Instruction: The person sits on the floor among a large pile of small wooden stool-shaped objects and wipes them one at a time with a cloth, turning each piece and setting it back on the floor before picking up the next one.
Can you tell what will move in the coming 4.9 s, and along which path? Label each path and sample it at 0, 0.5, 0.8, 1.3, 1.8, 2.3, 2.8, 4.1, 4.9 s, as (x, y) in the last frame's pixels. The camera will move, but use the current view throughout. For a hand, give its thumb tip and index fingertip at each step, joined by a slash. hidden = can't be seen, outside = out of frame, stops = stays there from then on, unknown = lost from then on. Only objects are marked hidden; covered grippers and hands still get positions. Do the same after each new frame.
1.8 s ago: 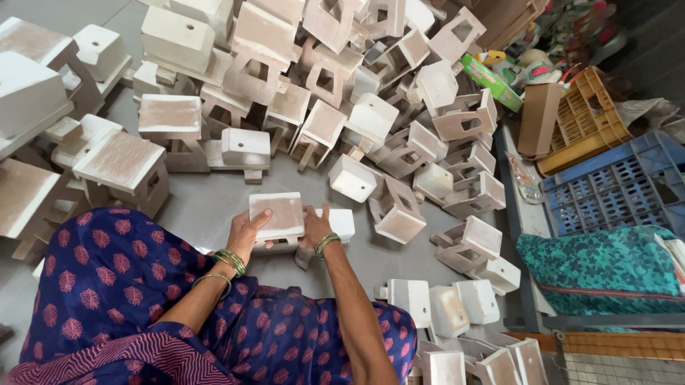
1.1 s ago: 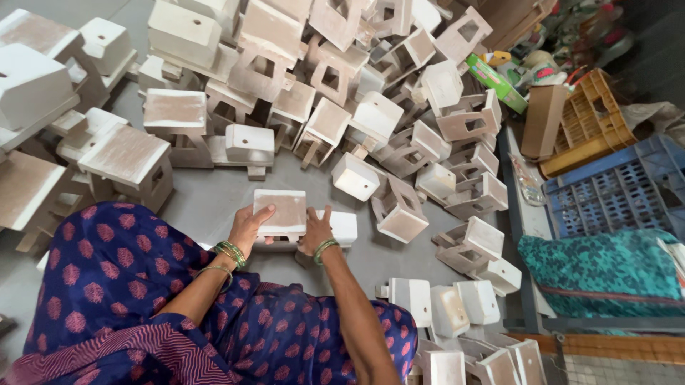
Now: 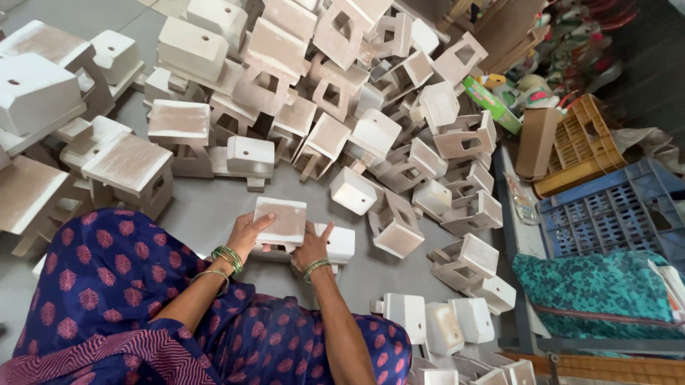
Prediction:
white and brown wooden toy body: (298, 232) (297, 234) (295, 233) (297, 232) (297, 233) (295, 230) (317, 228) (312, 237) (292, 254)
grey wiping cloth: (295, 266) (293, 267) hidden hidden hidden (318, 215) (283, 210) (298, 240) (319, 251)
left hand: (272, 214)/(276, 223) (271, 215)/(275, 223) (271, 214)/(274, 223) (272, 213)/(275, 221) (267, 213)/(268, 222) (265, 255)/(254, 240) (275, 239)/(276, 229) (279, 246)/(278, 246) (265, 230)/(267, 242)
right hand: (296, 252)/(292, 236) (293, 251)/(292, 233) (293, 256)/(292, 242) (298, 253)/(292, 239) (302, 254)/(303, 242) (346, 210)/(347, 200) (281, 203)/(295, 185) (314, 231)/(308, 215) (332, 238)/(335, 227)

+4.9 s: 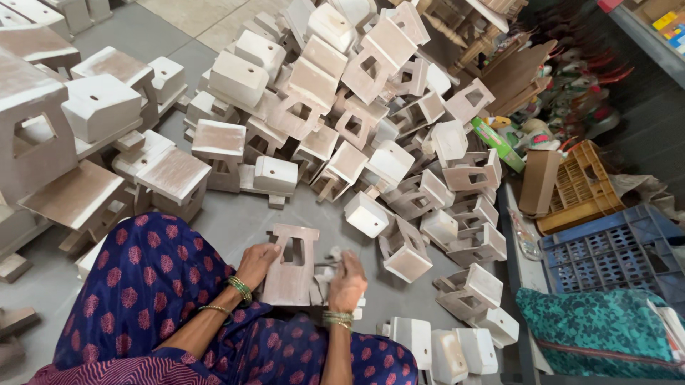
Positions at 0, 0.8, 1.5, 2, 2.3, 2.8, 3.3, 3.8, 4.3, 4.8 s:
white and brown wooden toy body: (301, 273) (297, 276) (301, 275) (302, 274) (300, 276) (303, 274) (300, 271) (298, 268) (317, 268) (319, 272)
grey wiping cloth: (327, 272) (314, 256) (306, 327) (302, 281) (295, 290) (317, 318) (325, 301) (303, 318) (301, 310) (312, 306)
left hand: (278, 247)/(277, 259) (269, 237)/(280, 263) (274, 245)/(275, 262) (277, 251)/(275, 261) (276, 251)/(272, 262) (275, 249)/(274, 261) (277, 249)/(274, 257) (272, 241)/(269, 248) (286, 257)/(285, 255) (284, 272)/(282, 263)
right hand: (341, 259)/(344, 249) (317, 276)/(329, 258) (322, 323)/(323, 304) (299, 285)/(303, 267) (298, 285)/(300, 267) (322, 321)/(315, 307) (328, 305)/(336, 290) (313, 324)/(310, 312) (307, 314)/(313, 295) (317, 303)/(324, 297)

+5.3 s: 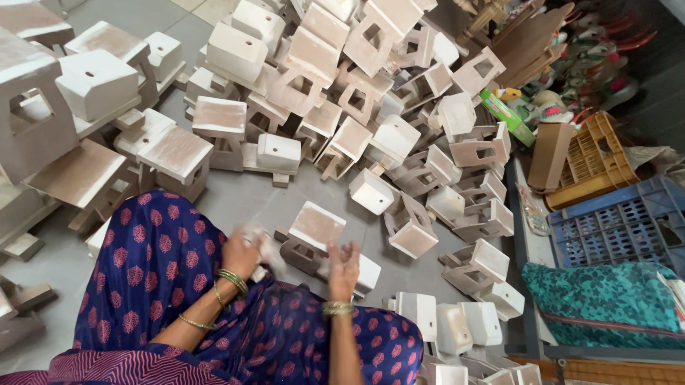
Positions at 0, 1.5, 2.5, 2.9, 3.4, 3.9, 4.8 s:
white and brown wooden toy body: (323, 246) (317, 268) (323, 268) (324, 268) (348, 255) (336, 262) (336, 261)
grey wiping cloth: (262, 248) (257, 248) (268, 249) (270, 247) (251, 211) (281, 244) (252, 234)
left hand: (265, 238)/(257, 232) (290, 286)/(281, 273) (284, 278)/(290, 266) (286, 276)/(285, 263) (247, 218)/(239, 207) (275, 235)/(279, 232) (257, 238)/(231, 223)
right hand: (332, 244)/(349, 240) (326, 273)/(317, 251) (331, 272)/(323, 252) (332, 271)/(326, 250) (358, 259)/(359, 240) (344, 262)/(342, 242) (342, 261)/(340, 242)

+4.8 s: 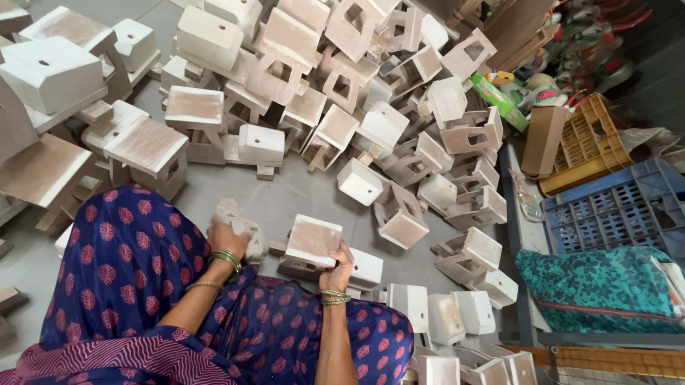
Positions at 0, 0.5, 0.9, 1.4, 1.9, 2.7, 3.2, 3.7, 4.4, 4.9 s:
grey wiping cloth: (242, 229) (243, 235) (249, 241) (253, 238) (254, 238) (253, 240) (254, 239) (252, 239) (266, 242) (275, 244)
left hand: (246, 233)/(220, 218) (248, 259)/(242, 258) (288, 252)/(285, 256) (287, 238)/(293, 254) (288, 241)/(289, 247) (286, 247)/(282, 255) (286, 258)/(290, 248) (284, 256)/(274, 254) (284, 245)/(288, 237) (265, 241)/(265, 239)

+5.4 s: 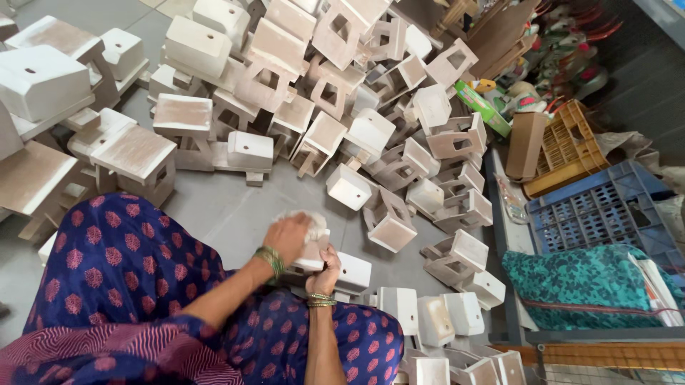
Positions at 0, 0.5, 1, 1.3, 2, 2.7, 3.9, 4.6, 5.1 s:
white and brown wooden toy body: (323, 261) (317, 255) (318, 253) (318, 258) (313, 256) (303, 253) (308, 252) (304, 250) (300, 250)
grey wiping cloth: (308, 226) (296, 283) (304, 284) (310, 229) (268, 237) (333, 266) (294, 216) (298, 229) (333, 251)
left hand: (301, 238)/(308, 225) (285, 293)/(291, 277) (276, 263)/(280, 243) (280, 264)/(282, 247) (267, 258)/(265, 254) (282, 243)/(288, 234) (263, 281)/(270, 266) (259, 279)/(264, 265) (252, 278)/(265, 262)
right hand: (325, 253)/(321, 244) (331, 248)/(333, 240) (323, 262)/(323, 252) (303, 224)/(312, 207) (268, 252)/(266, 228) (348, 264)/(351, 252) (305, 243)/(293, 211) (304, 253)/(299, 225) (329, 262)/(328, 243)

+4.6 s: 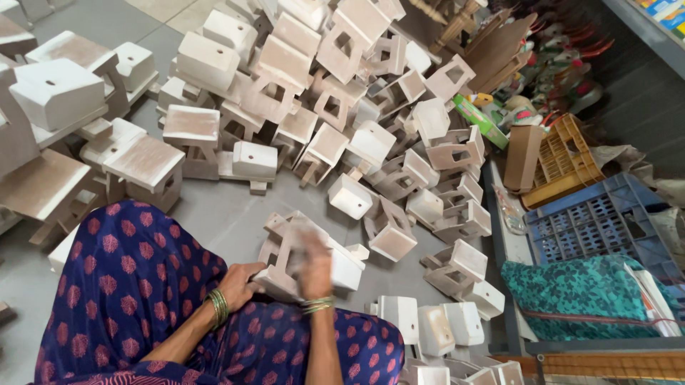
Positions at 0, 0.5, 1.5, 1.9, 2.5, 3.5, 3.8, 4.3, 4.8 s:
white and brown wooden toy body: (305, 259) (301, 258) (289, 249) (275, 240) (280, 239) (287, 235) stops
grey wiping cloth: (300, 237) (334, 259) (359, 278) (320, 241) (345, 275) (336, 262) (319, 263) (323, 276) (326, 278)
left hand: (260, 287)/(265, 273) (253, 286)/(266, 270) (257, 248)/(262, 245) (247, 225)/(252, 230) (254, 255)/(254, 200) (265, 232)/(251, 196) (265, 234)/(254, 194) (265, 247)/(263, 198) (265, 247)/(263, 196)
right hand: (305, 262)/(300, 234) (330, 271)/(329, 252) (366, 281)/(374, 265) (309, 251)/(309, 231) (358, 273)/(365, 271) (341, 259)/(350, 254) (312, 265)/(325, 253) (314, 270)/(320, 266) (324, 268)/(333, 264)

